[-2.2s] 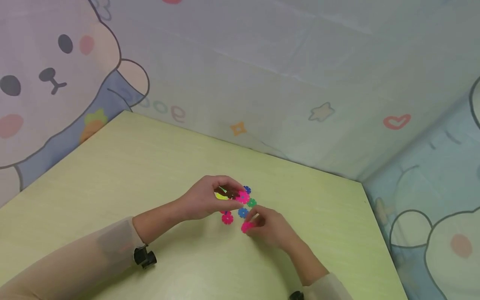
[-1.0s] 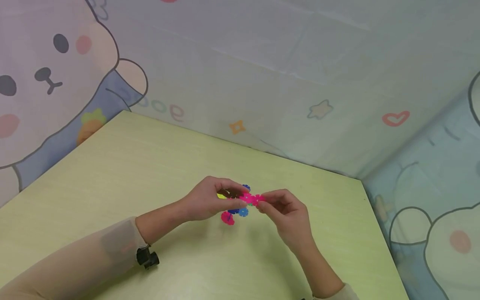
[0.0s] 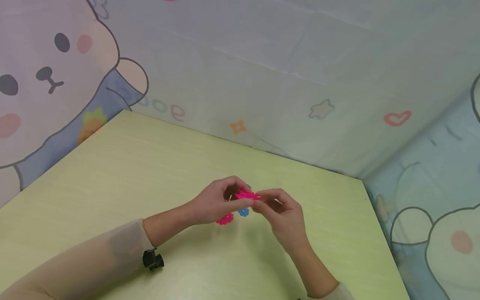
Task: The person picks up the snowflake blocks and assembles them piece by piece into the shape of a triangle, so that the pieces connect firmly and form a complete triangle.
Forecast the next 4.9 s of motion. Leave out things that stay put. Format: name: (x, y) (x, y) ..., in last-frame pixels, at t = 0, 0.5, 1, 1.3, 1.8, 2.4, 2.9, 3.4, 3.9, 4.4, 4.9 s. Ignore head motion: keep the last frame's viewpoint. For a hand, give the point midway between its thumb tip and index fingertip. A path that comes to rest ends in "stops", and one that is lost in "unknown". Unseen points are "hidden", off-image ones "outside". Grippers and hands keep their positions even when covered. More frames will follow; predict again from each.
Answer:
pink snowflake block: (253, 197) (244, 190) (244, 191) (245, 193) (245, 194) (245, 195) (246, 197) stops
light blue snowflake block: (244, 212) (244, 212) (244, 212) (244, 213) (248, 217) (259, 202) (256, 202) stops
right hand: (253, 196) (250, 206) (242, 206) (243, 209) (248, 209) (259, 197) (255, 198) stops

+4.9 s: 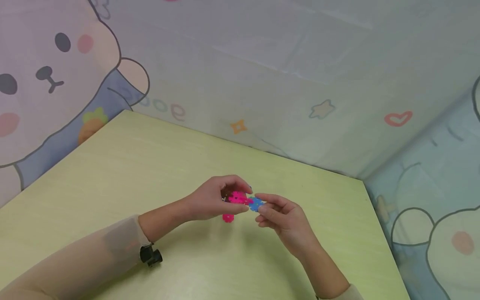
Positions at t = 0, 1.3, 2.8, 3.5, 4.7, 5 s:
green snowflake block: hidden hidden (256, 211) (262, 201) (260, 204) (261, 199)

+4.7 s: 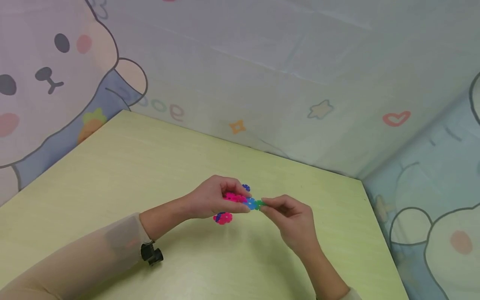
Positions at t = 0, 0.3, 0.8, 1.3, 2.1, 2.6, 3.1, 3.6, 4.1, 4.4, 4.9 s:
pink snowflake block: (227, 217) (227, 217) (227, 217) (227, 217) (229, 219) (242, 218) (267, 204) stops
right hand: (260, 202) (260, 199) (252, 201) (230, 216) (229, 216) (237, 217) (264, 198) (266, 197) (263, 197) stops

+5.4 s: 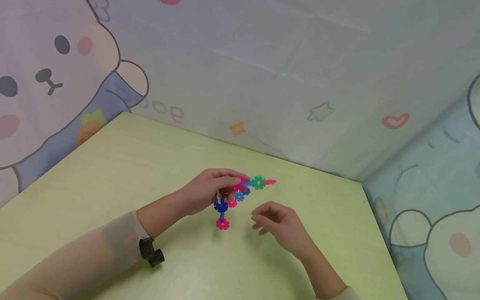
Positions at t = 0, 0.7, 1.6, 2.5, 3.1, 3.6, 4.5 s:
multicolored snowflake block assembly: (234, 191) (240, 190) (239, 195) (239, 207) (241, 213) (236, 211) (229, 208)
pink snowflake block: (239, 184) (249, 181) (247, 186) (245, 214) (245, 223) (240, 220) (232, 218)
light blue snowflake block: (249, 183) (259, 180) (255, 184) (250, 220) (251, 231) (245, 226) (239, 225)
green snowflake block: (259, 182) (268, 178) (261, 184) (256, 225) (257, 236) (252, 232) (245, 229)
pink snowflake block: (271, 182) (279, 176) (269, 183) (261, 231) (262, 243) (256, 239) (249, 236)
left hand: (243, 179) (247, 176) (239, 177) (240, 197) (244, 195) (244, 187) (238, 182)
right hand: (251, 211) (233, 216) (240, 209) (260, 186) (254, 188) (252, 187) (240, 199)

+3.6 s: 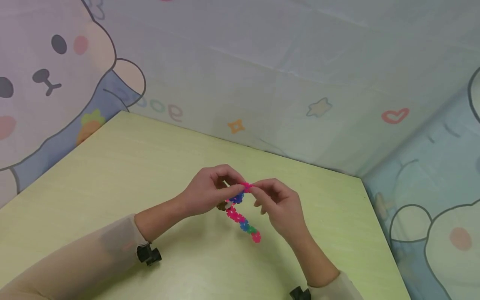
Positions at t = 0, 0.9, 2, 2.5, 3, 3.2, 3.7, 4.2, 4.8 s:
pink snowflake block: (239, 218) (231, 216) (239, 216) (242, 218) (246, 219) (255, 219) (251, 222) (240, 217) (236, 222)
light blue snowflake block: (245, 225) (238, 224) (246, 221) (249, 223) (253, 224) (264, 222) (260, 225) (248, 220) (244, 226)
green snowflake block: (251, 231) (244, 228) (252, 225) (255, 227) (260, 228) (273, 225) (268, 229) (256, 223) (252, 229)
pink snowflake block: (256, 238) (249, 234) (258, 230) (261, 232) (267, 232) (281, 230) (276, 233) (262, 227) (259, 233)
light blue snowflake block: (239, 195) (239, 195) (258, 199) (256, 195) (256, 195) (256, 194) (253, 195) (246, 191) (243, 193)
left hand: (243, 186) (237, 180) (239, 186) (239, 187) (241, 189) (242, 190) (241, 192) (235, 188) (232, 189)
right hand: (251, 185) (240, 197) (255, 194) (255, 191) (254, 190) (255, 190) (251, 191) (255, 182) (237, 201)

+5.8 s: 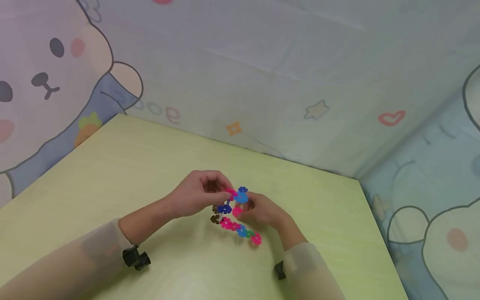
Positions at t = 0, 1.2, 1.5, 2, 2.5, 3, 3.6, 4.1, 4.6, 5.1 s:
pink snowflake block: (234, 227) (241, 224) (242, 224) (245, 225) (242, 225) (241, 223) (238, 218) stops
light blue snowflake block: (242, 231) (249, 229) (250, 229) (253, 229) (250, 229) (249, 226) (246, 221) stops
green snowflake block: (250, 234) (256, 231) (257, 231) (260, 231) (258, 232) (257, 228) (254, 224) stops
pink snowflake block: (256, 239) (264, 235) (264, 236) (268, 236) (266, 237) (264, 231) stops
pink snowflake block: (238, 212) (260, 199) (260, 199) (257, 197) (255, 198) (254, 197) (251, 192) stops
dark blue snowflake block: (243, 190) (243, 190) (243, 190) (243, 190) (243, 190) (243, 190) hidden hidden hidden (247, 200)
left hand: (230, 192) (234, 192) (234, 192) (238, 193) (239, 197) (242, 197) (239, 191) stops
right hand: (238, 209) (259, 195) (258, 195) (256, 193) (254, 196) (251, 195) (260, 187) (254, 185) (246, 193) (246, 194)

